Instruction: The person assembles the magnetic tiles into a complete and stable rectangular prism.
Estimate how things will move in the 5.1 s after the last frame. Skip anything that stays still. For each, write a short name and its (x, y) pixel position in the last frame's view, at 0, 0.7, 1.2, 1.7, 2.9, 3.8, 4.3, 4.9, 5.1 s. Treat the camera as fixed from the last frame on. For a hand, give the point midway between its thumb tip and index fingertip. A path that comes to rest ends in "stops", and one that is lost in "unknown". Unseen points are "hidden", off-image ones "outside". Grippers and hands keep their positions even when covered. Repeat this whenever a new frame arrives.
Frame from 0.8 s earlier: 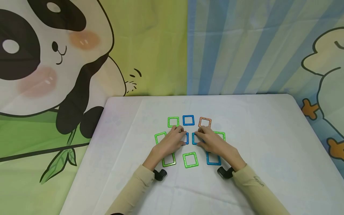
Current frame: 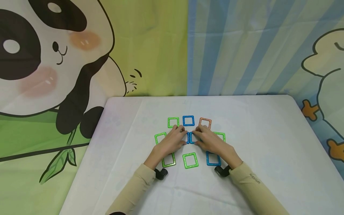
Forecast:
green square magnetic tile: (162, 139) (162, 139) (163, 138) (164, 137) (168, 135) (171, 134) (174, 133) stops
left hand: (186, 138) (172, 137) (162, 140) (164, 138) (169, 134) (172, 133) (175, 133) (178, 132) (177, 128)

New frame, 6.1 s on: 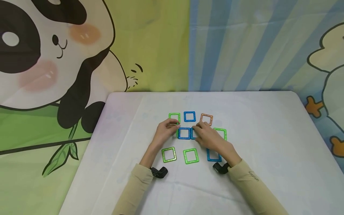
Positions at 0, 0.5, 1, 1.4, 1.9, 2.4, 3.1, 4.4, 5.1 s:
green square magnetic tile: (191, 156) (191, 156) (191, 156) (191, 156) (191, 156) (190, 156) (189, 154) (185, 141) (183, 137)
right hand: (192, 133) (190, 137) (188, 151) (188, 158) (188, 157) (184, 156) (183, 150) (180, 141) (179, 137)

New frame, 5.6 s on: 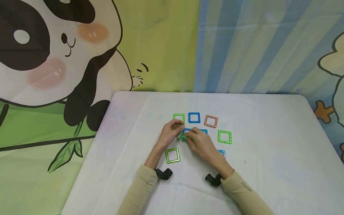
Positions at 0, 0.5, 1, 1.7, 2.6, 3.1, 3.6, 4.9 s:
blue square magnetic tile: (218, 157) (218, 157) (218, 157) (218, 157) (218, 157) (218, 157) (215, 151) (205, 141)
right hand: (183, 138) (188, 137) (199, 141) (212, 148) (216, 153) (216, 152) (213, 147) (203, 140)

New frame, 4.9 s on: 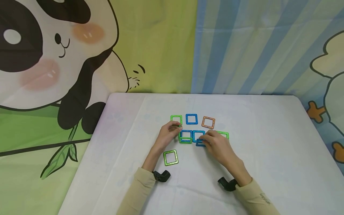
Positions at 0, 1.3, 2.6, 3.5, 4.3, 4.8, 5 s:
green square magnetic tile: (223, 138) (223, 138) (223, 138) (220, 138) (217, 138) (214, 137) (213, 136)
right hand: (201, 142) (196, 140) (211, 140) (216, 137) (214, 137) (210, 136) (209, 136)

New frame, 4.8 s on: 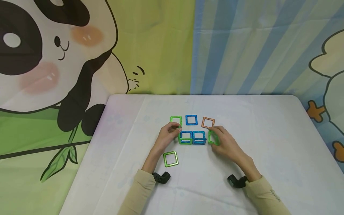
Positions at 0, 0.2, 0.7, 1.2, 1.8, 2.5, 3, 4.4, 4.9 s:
blue square magnetic tile: (199, 137) (199, 137) (199, 137) (199, 137) (199, 137) (199, 137) (199, 137) (200, 144) (192, 150)
green square magnetic tile: (179, 135) (179, 135) (179, 135) (179, 135) (179, 135) (179, 135) (179, 135) (183, 130) (186, 129)
blue square magnetic tile: (199, 142) (199, 142) (199, 142) (199, 142) (199, 142) (199, 142) (199, 141) (197, 147) (186, 151)
green square magnetic tile: (214, 138) (213, 137) (210, 135) (208, 135) (207, 135) (207, 135) (207, 135) (207, 146) (196, 155)
right hand: (210, 137) (209, 136) (208, 136) (207, 136) (206, 136) (205, 135) (204, 136) (206, 147) (199, 159)

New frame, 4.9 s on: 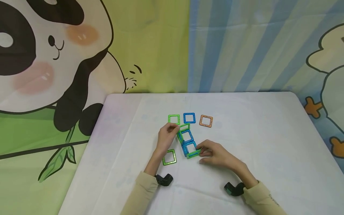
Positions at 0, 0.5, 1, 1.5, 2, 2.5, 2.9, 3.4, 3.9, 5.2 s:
green square magnetic tile: (194, 153) (186, 158) stops
orange square magnetic tile: (206, 121) (206, 121) (206, 121) (206, 121) (205, 121) (204, 121) (205, 122) (204, 124) (201, 129) (198, 134)
right hand: (197, 157) (193, 157) (199, 145) (203, 130) (203, 122) (201, 122) (203, 122) (203, 123) (200, 128) (195, 135)

